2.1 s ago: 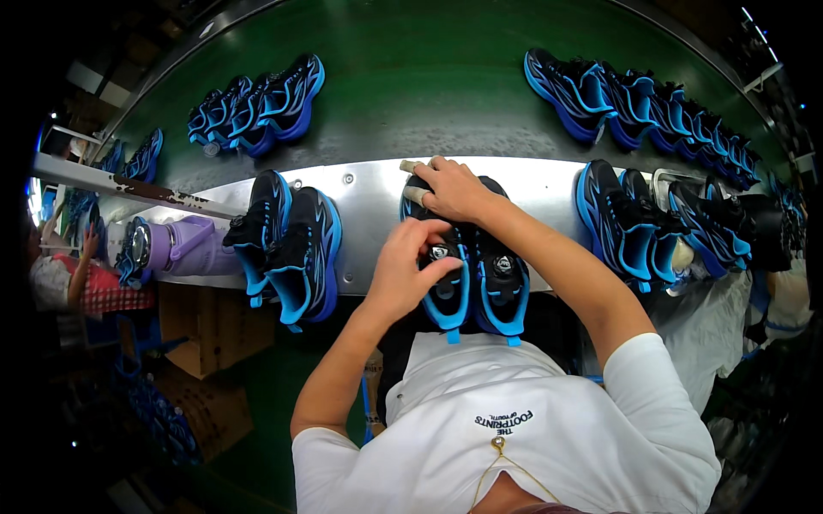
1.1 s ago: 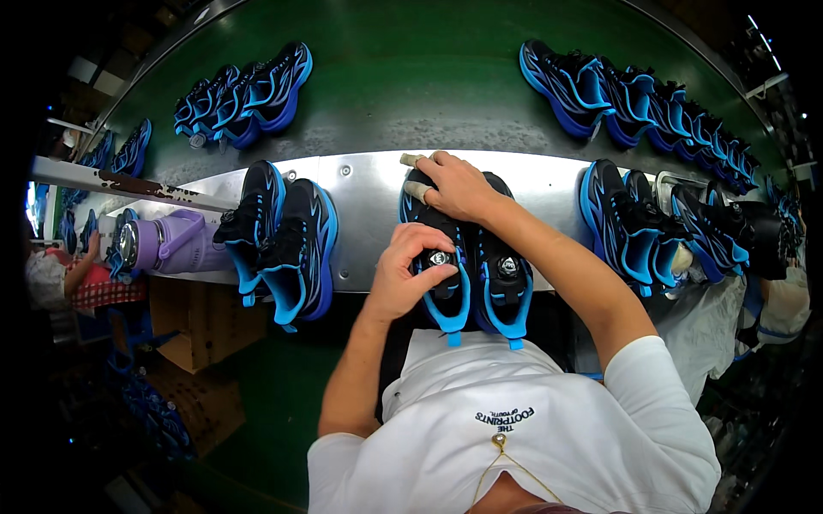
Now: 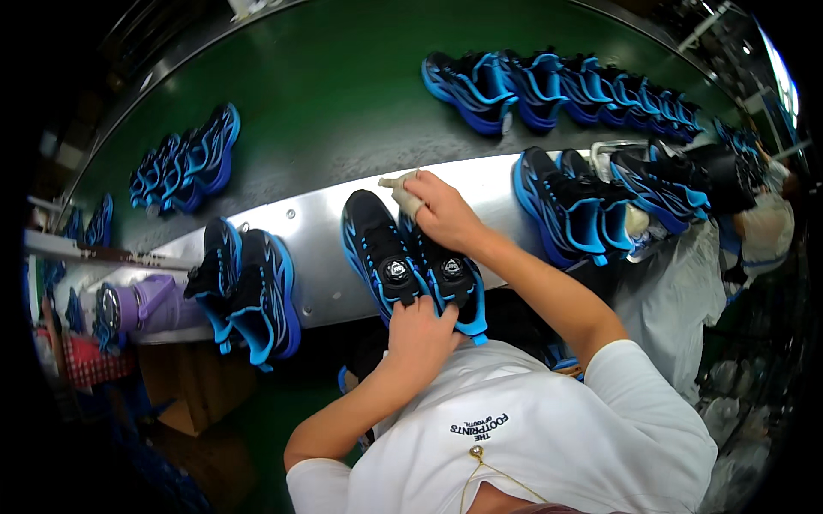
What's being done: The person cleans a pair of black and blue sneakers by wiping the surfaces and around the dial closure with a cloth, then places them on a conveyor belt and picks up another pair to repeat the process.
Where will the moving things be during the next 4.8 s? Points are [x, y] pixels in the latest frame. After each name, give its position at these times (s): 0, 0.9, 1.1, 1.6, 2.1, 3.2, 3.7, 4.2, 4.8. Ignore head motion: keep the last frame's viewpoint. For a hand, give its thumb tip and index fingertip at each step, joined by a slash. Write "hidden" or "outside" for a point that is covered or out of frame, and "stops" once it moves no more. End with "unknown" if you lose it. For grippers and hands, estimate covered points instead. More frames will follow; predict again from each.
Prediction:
black and blue sneaker: [383, 260] [242, 149] stops
black and blue sneaker: [446, 267] [281, 122] stops
black and blue sneaker: [556, 208] [411, 241] [404, 253] [402, 251] [391, 254] [394, 260] stops
black and blue sneaker: [597, 203] [470, 239] [464, 254] [461, 252] [462, 260] [460, 266] [455, 247] [453, 246] [455, 238]
left hand: [459, 337]/[450, 309] [426, 264]/[400, 227] [399, 263]/[384, 223] [407, 261]/[426, 237] [417, 279]/[426, 260] [424, 255]/[424, 234] unknown
right hand: [407, 197]/[396, 190] [442, 318]/[441, 292] [479, 315]/[463, 271] [465, 270]/[446, 236] [451, 309]/[446, 278] [488, 283]/[481, 234] [460, 250]/[438, 236] [453, 252]/[444, 235] [462, 257]/[452, 248]

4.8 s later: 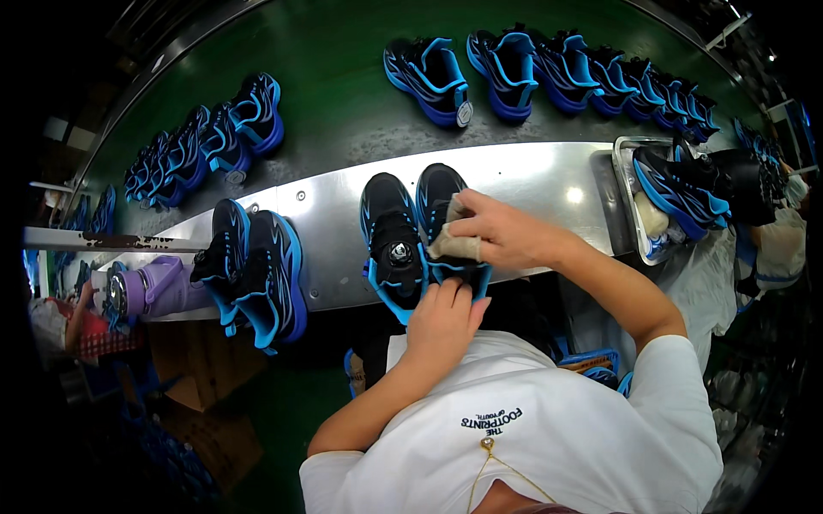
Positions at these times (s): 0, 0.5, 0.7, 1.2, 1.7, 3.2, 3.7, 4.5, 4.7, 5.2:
black and blue sneaker: [451, 233] [463, 231] [463, 227] [461, 225] [465, 224] [471, 220] [471, 230] [474, 235] [477, 234] [480, 233]
left hand: [477, 302]/[470, 287] [479, 274]/[474, 284] [475, 260]/[485, 270] [481, 266]/[489, 275] [484, 264]/[490, 278] [488, 267]/[498, 269] [480, 274]/[490, 272] [489, 260]/[463, 248] [481, 254]/[475, 230] [467, 234]/[476, 210]
right hand: [457, 254]/[448, 242] [477, 248]/[463, 232] [474, 248]/[464, 221] [455, 256]/[427, 223] [466, 259]/[432, 224] [489, 258]/[443, 239] [507, 208]/[499, 173] [474, 268]/[467, 207] [480, 274]/[473, 205] [486, 245]/[485, 195]

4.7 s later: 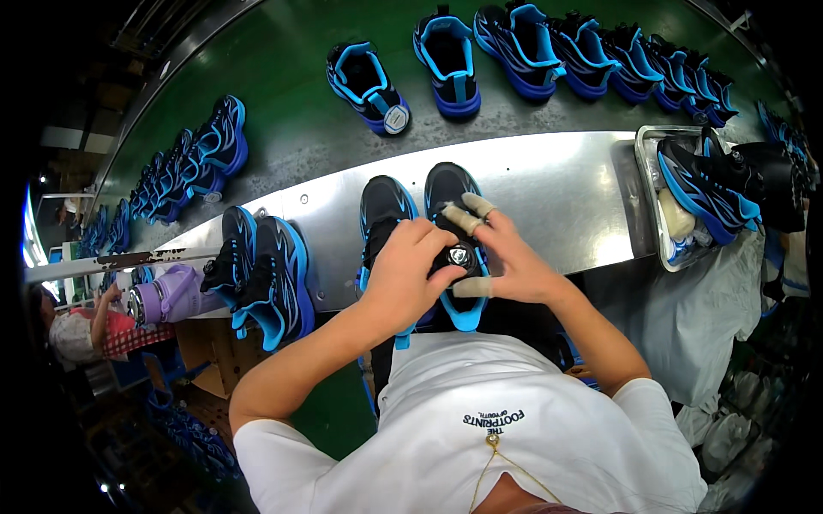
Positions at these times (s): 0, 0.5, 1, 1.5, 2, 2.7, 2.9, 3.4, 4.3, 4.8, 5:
black and blue sneaker: [390, 251] [390, 251] [416, 250] [418, 248] [418, 249] [411, 252] [412, 254] [411, 256] [399, 259] [385, 232] [229, 166]
black and blue sneaker: [458, 245] [462, 244] [501, 219] [501, 219] [501, 219] [501, 219] [501, 219] [501, 219] [501, 219] [453, 227] [283, 145]
black and blue sneaker: [366, 87] [366, 87] [366, 87] [366, 87] [366, 87] [366, 87] [366, 87] [366, 87] [366, 87] [366, 87] [349, 91]
left hand: [457, 271]/[450, 244] [440, 251]/[449, 223] [427, 278]/[432, 261] [422, 277]/[420, 245] [423, 270]/[420, 233] [422, 275]/[420, 242] [417, 283]/[421, 244] [424, 287]/[404, 252] [404, 281]/[415, 254] [454, 309]/[444, 281] [278, 201]/[263, 188]
right hand: [458, 291]/[453, 214] [465, 260]/[468, 200] [562, 239]/[533, 190] [422, 213]/[423, 175] [419, 212]/[424, 174] [421, 206]/[421, 173] [418, 204]/[418, 172] [417, 204]/[418, 174] [420, 223]/[411, 189] [486, 235]/[480, 209] [454, 154]/[458, 109]

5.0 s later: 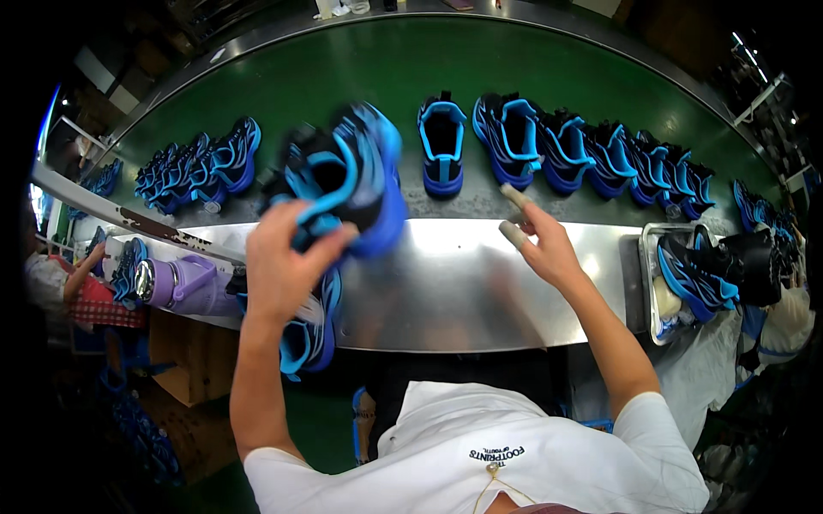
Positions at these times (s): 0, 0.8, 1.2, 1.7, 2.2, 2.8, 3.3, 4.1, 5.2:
black and blue sneaker: [306, 180] [273, 161] stops
black and blue sneaker: [363, 180] [313, 155] stops
black and blue sneaker: [399, 157] [360, 147] [447, 281] [445, 287] [450, 289] [460, 292] [455, 293] [451, 291] [444, 290]
black and blue sneaker: [441, 145] [512, 144] [504, 291] [513, 306] [518, 307] [549, 312] [556, 315] [551, 312] [535, 298]
left hand: [350, 231]/[333, 214] [379, 174]/[380, 169] [455, 366]/[464, 347] [434, 299]/[458, 280] [458, 312]/[466, 305] [444, 305]/[446, 301] [437, 309]/[446, 297] [445, 306]/[447, 290] [498, 349]/[504, 347]
right hand: [499, 229]/[507, 191] [521, 171]/[531, 161] [511, 380]/[509, 356] [520, 294]/[512, 263] [501, 319]/[494, 297] [485, 308]/[482, 288] [495, 311]/[485, 296] [490, 308]/[472, 279] [497, 325]/[474, 286]

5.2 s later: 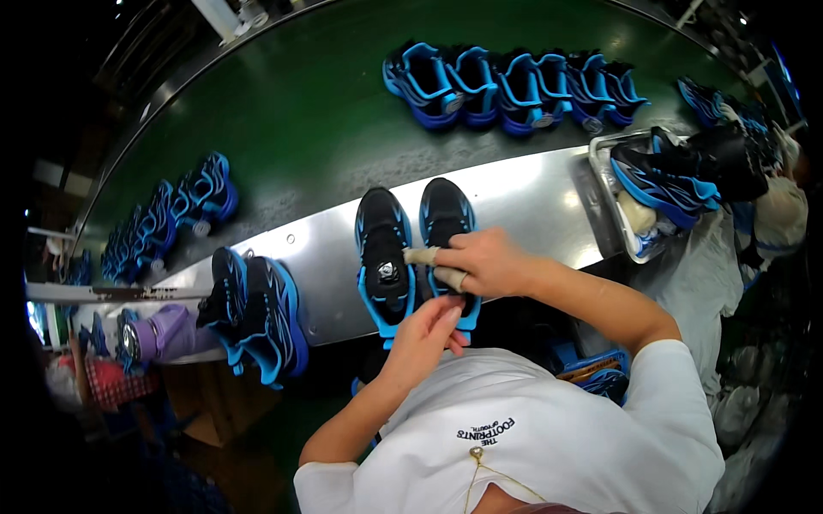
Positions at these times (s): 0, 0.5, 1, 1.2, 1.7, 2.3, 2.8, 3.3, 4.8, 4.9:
black and blue sneaker: [449, 254] [446, 253] [446, 251] [447, 252] [453, 254] [452, 260] [449, 262] [451, 272] [445, 267] [445, 267]
left hand: [454, 310]/[464, 305] [452, 295]/[466, 292] [454, 295]/[469, 289] [456, 295]/[472, 290] [453, 301]/[449, 310] [459, 281]/[451, 258] [382, 276]/[379, 268] [401, 288]/[391, 261] [379, 328]/[392, 320] [383, 323]/[398, 316]
right hand: [449, 284]/[416, 252] [455, 289]/[414, 265] [448, 283]/[413, 259] [453, 287]/[412, 262] [470, 294]/[449, 232] [461, 296]/[449, 249] [451, 288]/[445, 264] [412, 230]/[398, 200] [392, 259]/[373, 243] [398, 274]/[373, 258]

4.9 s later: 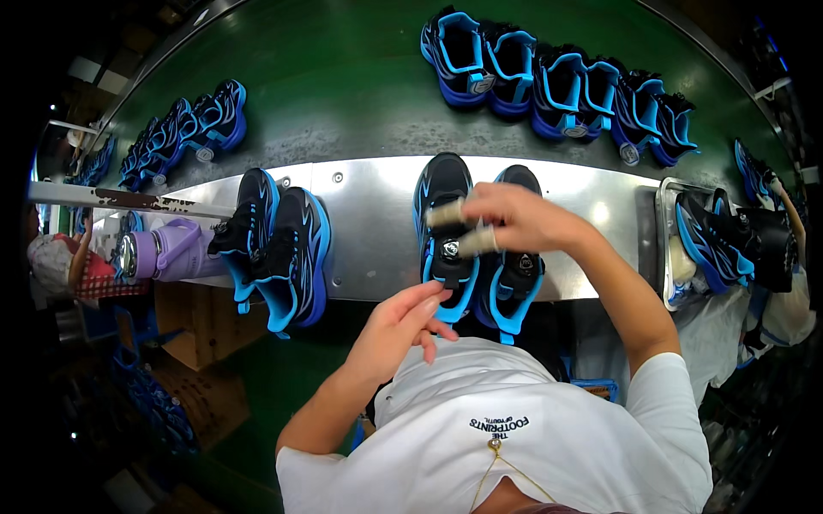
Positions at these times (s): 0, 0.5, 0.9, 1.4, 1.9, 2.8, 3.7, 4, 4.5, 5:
black and blue sneaker: [447, 239] [447, 239] [445, 238] [447, 238] [450, 239] [325, 126] [274, 104] stops
black and blue sneaker: [514, 254] [514, 253] [512, 250] [512, 250] [512, 250] [378, 119] [319, 85] stops
black and blue sneaker: [458, 58] [458, 58] [458, 58] [458, 58] [458, 58] [458, 58] [435, 224] [453, 235] [414, 242] [400, 247]
black and blue sneaker: [512, 71] [512, 71] [512, 71] [512, 71] [512, 71] [512, 71] [521, 218] [532, 233] [490, 250] [469, 268]
left hand: [432, 294]/[447, 290] [421, 270]/[428, 268] [460, 245]/[437, 245] [428, 279]/[439, 287] [437, 282]/[452, 281] [375, 157]/[354, 131] [433, 289]/[427, 266] [438, 225]/[456, 194] [444, 234]/[460, 211] [469, 228]/[470, 206]
right hand: [465, 246]/[440, 220] [479, 232]/[478, 192] [461, 265]/[453, 231] [449, 266]/[436, 230] [457, 265]/[450, 238] [535, 98]/[530, 75] [529, 298]/[522, 262] [506, 224]/[495, 182] [503, 246]/[491, 227] [527, 244]/[495, 225]

